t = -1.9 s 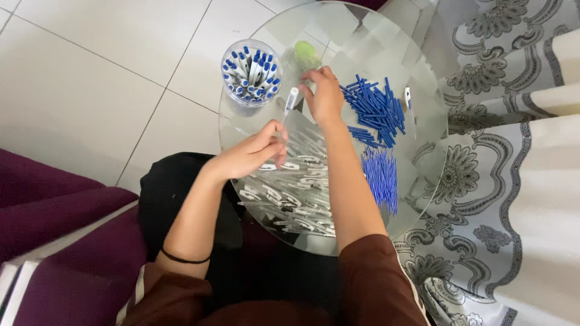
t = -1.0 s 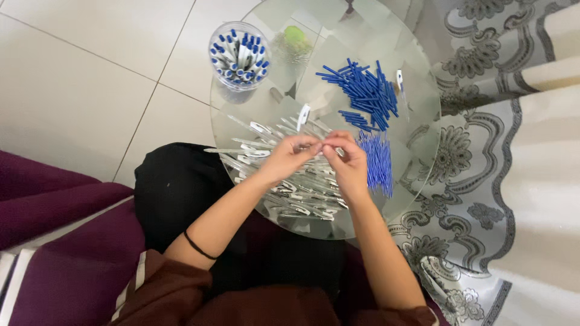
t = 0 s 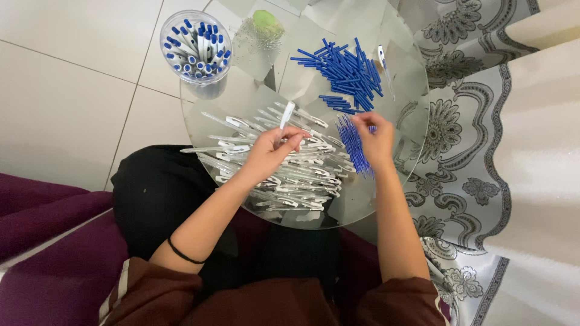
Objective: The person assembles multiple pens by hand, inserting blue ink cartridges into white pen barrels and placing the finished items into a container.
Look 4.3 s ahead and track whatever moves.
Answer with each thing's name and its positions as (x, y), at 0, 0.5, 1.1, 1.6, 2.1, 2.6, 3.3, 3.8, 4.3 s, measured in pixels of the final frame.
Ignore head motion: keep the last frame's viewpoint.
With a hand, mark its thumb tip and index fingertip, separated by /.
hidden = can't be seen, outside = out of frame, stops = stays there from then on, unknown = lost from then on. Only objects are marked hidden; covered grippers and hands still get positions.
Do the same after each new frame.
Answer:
white and clear pen barrel: (285, 120) (299, 158) (315, 176) (278, 112) (277, 112) (317, 235) (313, 320) (327, 293) (331, 285)
thin blue ink refill: (361, 122) (324, 154) (315, 164) (313, 114) (314, 113) (367, 207) (381, 268) (377, 256) (355, 238)
blue plastic pen tube: hidden hidden hidden (330, 95) (327, 92) (431, 183) (434, 259) (443, 249) (398, 210)
left hand: (300, 139)/(307, 134) (303, 155)/(317, 147) (311, 162)/(323, 160) (292, 128)/(296, 125) (294, 129)/(298, 125) (330, 221)/(339, 217) (335, 274)/(346, 267) (332, 265)/(340, 254) (337, 260)/(343, 254)
right hand: (352, 116)/(353, 118) (329, 158)/(322, 153) (324, 165)/(316, 146) (327, 100)/(329, 92) (323, 94)/(324, 93) (451, 180)/(435, 171) (440, 261)/(410, 251) (425, 250)/(408, 248) (375, 225)/(366, 212)

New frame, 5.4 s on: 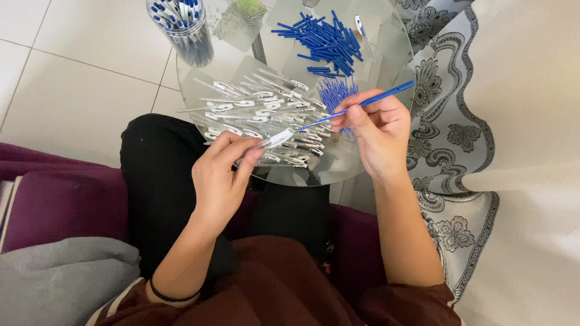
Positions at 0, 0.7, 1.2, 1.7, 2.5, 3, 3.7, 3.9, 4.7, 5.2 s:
white and clear pen barrel: (268, 143) (284, 147) (289, 149) (287, 146) (261, 121) (157, 5) hidden hidden hidden hidden
thin blue ink refill: (323, 120) (316, 121) (291, 147) (284, 150) hidden hidden hidden hidden hidden hidden
blue plastic pen tube: (388, 93) (357, 101) (325, 117) (313, 119) (269, 105) hidden hidden hidden hidden hidden
white and clear pen barrel: hidden hidden hidden hidden hidden hidden hidden hidden (279, 81) (249, 58)
left hand: (259, 149)/(262, 145) (277, 161)/(279, 150) (280, 158)/(289, 155) (273, 154)/(291, 159) (252, 134)/(266, 147) (174, 0)/(168, 3) (205, 11)/outside (209, 9)/outside (259, 78)/(261, 76) (241, 66)/(245, 56)
right hand: (353, 104)/(352, 103) (308, 127)/(321, 109) (328, 111)/(302, 111) (321, 112)/(313, 106) (326, 115)/(314, 103) (335, 105)/(323, 105) (297, 106)/(292, 105) (300, 89)/(299, 83) (300, 91)/(303, 84) (258, 43)/(258, 39)

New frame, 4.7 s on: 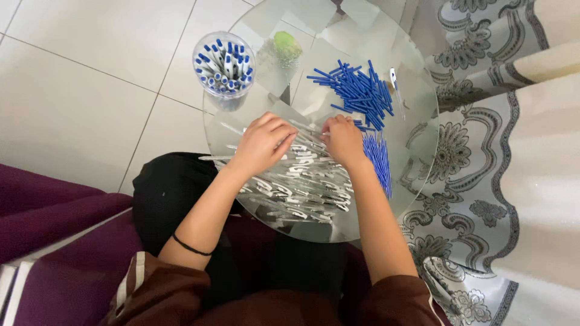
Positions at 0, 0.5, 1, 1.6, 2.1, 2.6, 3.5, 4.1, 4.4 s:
white and clear pen barrel: (308, 132) (283, 111) (274, 108) (277, 111) (279, 113) (276, 114) (344, 183) (322, 178) (322, 188)
thin blue ink refill: hidden hidden hidden hidden hidden hidden hidden (387, 166) (410, 177)
left hand: (295, 137)/(295, 135) (277, 125)/(281, 112) (270, 116)/(275, 113) (271, 116)/(279, 115) (274, 119)/(280, 118) (288, 126)/(281, 112) (345, 193)/(336, 196) (342, 193)/(339, 185) (344, 198)/(342, 191)
right hand: (323, 138)/(327, 131) (292, 93)/(292, 89) (281, 82)/(284, 76) (277, 83)/(281, 82) (281, 87)/(283, 87) (291, 85)/(290, 88) (381, 167)/(389, 160) (393, 167)/(393, 166) (445, 171)/(442, 175)

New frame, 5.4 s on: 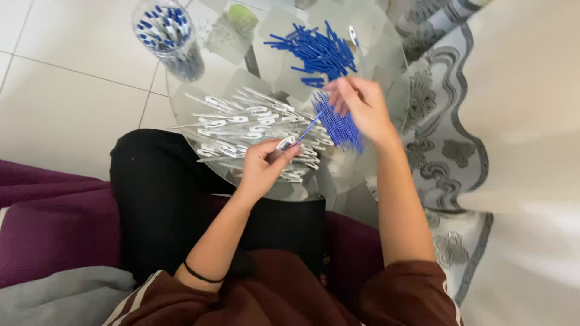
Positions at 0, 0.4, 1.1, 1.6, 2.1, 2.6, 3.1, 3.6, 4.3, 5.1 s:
white and clear pen barrel: (282, 148) (260, 143) (238, 174) (259, 226) (260, 223) (257, 218) (265, 216) (257, 194) (257, 189) (270, 191)
thin blue ink refill: (310, 127) (284, 122) (277, 147) (306, 201) (305, 198) (302, 192) (297, 194) (283, 178) (308, 156) (276, 186)
blue plastic pen tube: hidden (301, 71) (336, 116) (350, 191) (347, 192) (343, 184) (342, 170) (316, 139) (362, 122) (316, 156)
left hand: (295, 154)/(295, 148) (276, 148)/(277, 143) (262, 176)/(262, 170) (261, 216)/(279, 205) (250, 215)/(275, 204) (247, 209)/(270, 199) (265, 210)/(280, 201) (270, 198)/(275, 184) (257, 191)/(265, 191) (274, 197)/(280, 184)
right hand: (333, 88)/(329, 95) (299, 76)/(303, 69) (337, 116)/(322, 108) (350, 185)/(329, 187) (351, 188)/(327, 189) (348, 180)/(324, 180) (310, 192)/(313, 174) (295, 160)/(296, 149) (336, 135)/(337, 126) (293, 178)/(297, 153)

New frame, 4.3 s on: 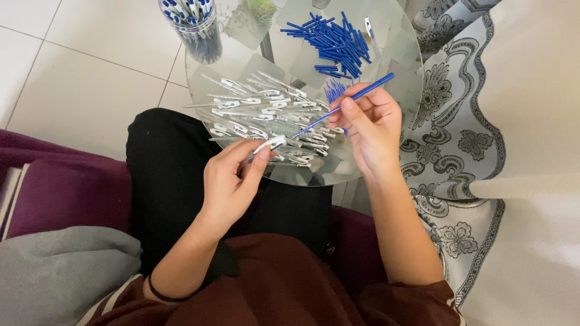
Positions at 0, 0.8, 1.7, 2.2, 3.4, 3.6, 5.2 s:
white and clear pen barrel: (265, 148) (278, 152) (273, 144) (275, 154) (274, 158) (273, 159) hidden
thin blue ink refill: (316, 122) (283, 148) (267, 149) hidden hidden hidden hidden
blue plastic pen tube: (372, 87) (324, 119) (303, 124) (300, 140) (301, 144) (301, 147) hidden
left hand: (264, 149)/(273, 151) (281, 158)/(288, 146) (274, 154)/(279, 141) (280, 162)/(284, 146) (277, 165)/(268, 128) (279, 167)/(270, 129) unknown
right hand: (345, 100)/(347, 93) (300, 140)/(306, 116) (313, 114)/(299, 126) (305, 133)/(305, 145) (305, 140)/(305, 147) (304, 140)/(308, 155) (331, 120)/(319, 128)

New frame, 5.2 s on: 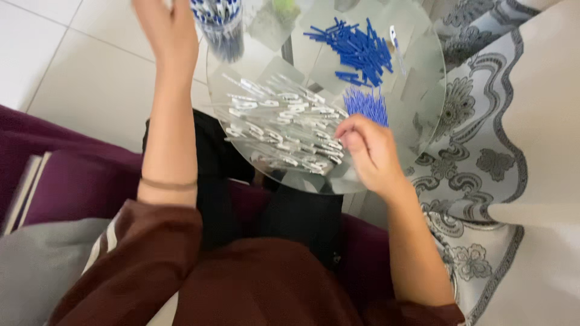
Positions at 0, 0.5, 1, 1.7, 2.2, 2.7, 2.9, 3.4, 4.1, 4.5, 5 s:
white and clear pen barrel: hidden hidden hidden hidden (274, 49) (263, 45) (303, 63) (326, 127) (303, 110) (305, 118) (313, 132)
thin blue ink refill: hidden hidden hidden hidden hidden hidden hidden hidden (369, 95) (353, 120) (346, 122)
right hand: (350, 131)/(337, 137) (339, 127)/(332, 136) (306, 89)/(308, 92) (300, 83)/(298, 85) (280, 51)/(283, 43) (293, 47)/(293, 50) (315, 78)/(305, 93) (376, 121)/(383, 119) (398, 100)/(390, 109) (386, 109)/(395, 131) (370, 111)/(376, 130)

